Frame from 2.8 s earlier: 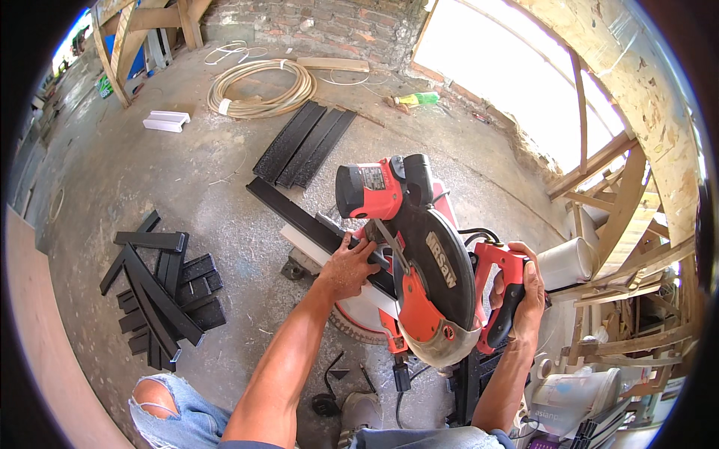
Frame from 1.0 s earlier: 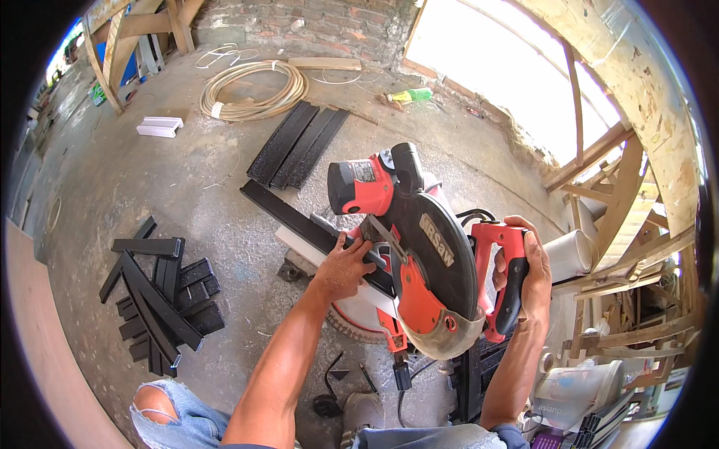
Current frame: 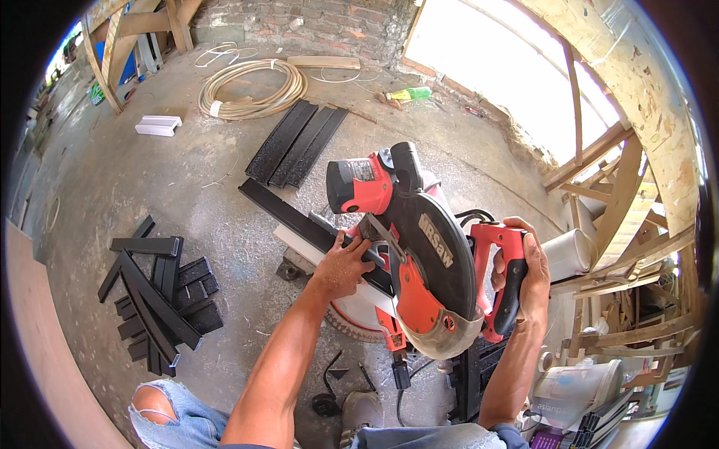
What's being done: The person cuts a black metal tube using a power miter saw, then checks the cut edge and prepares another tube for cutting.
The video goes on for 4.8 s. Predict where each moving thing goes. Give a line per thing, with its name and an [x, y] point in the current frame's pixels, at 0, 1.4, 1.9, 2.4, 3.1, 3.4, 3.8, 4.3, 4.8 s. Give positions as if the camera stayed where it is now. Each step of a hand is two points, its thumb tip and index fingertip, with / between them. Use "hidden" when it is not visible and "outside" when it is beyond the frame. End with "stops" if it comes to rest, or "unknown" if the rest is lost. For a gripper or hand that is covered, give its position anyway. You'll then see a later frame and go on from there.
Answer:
right hand: [533, 230]/[508, 222] [532, 243]/[508, 231] [532, 250]/[507, 237] unknown

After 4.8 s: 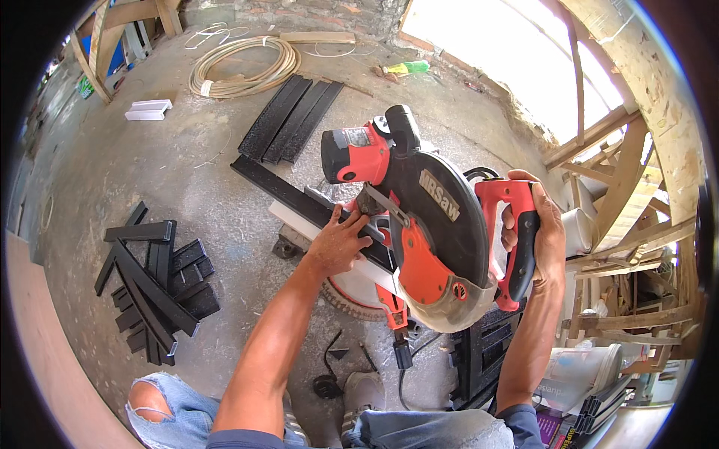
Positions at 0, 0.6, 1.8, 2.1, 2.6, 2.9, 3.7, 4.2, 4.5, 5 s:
red and black miter saw: [422, 217] [420, 215] [422, 226] [423, 228] [421, 234] stops
right hand: [541, 180]/[511, 174] [538, 180]/[510, 174] [540, 214]/[511, 201] [539, 219]/[512, 206] [536, 232]/[511, 216] [534, 236]/[509, 219] [534, 243]/[509, 225] [533, 246]/[508, 228] [532, 246]/[510, 227] [535, 234]/[510, 218]

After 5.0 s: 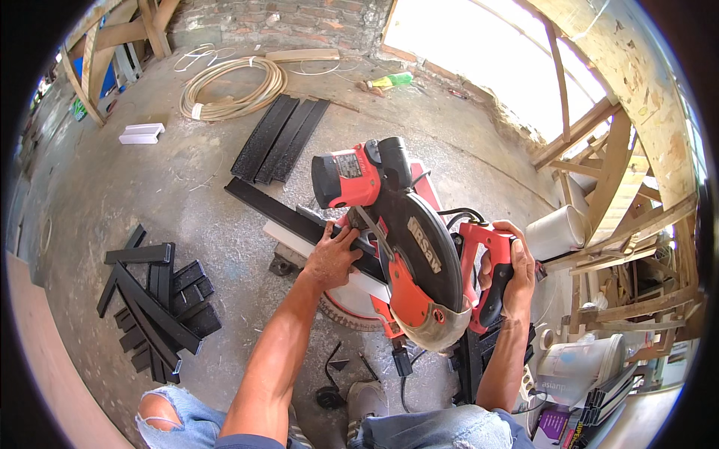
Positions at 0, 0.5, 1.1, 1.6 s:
right hand: [521, 238]/[496, 224] [523, 223]/[495, 212] unknown

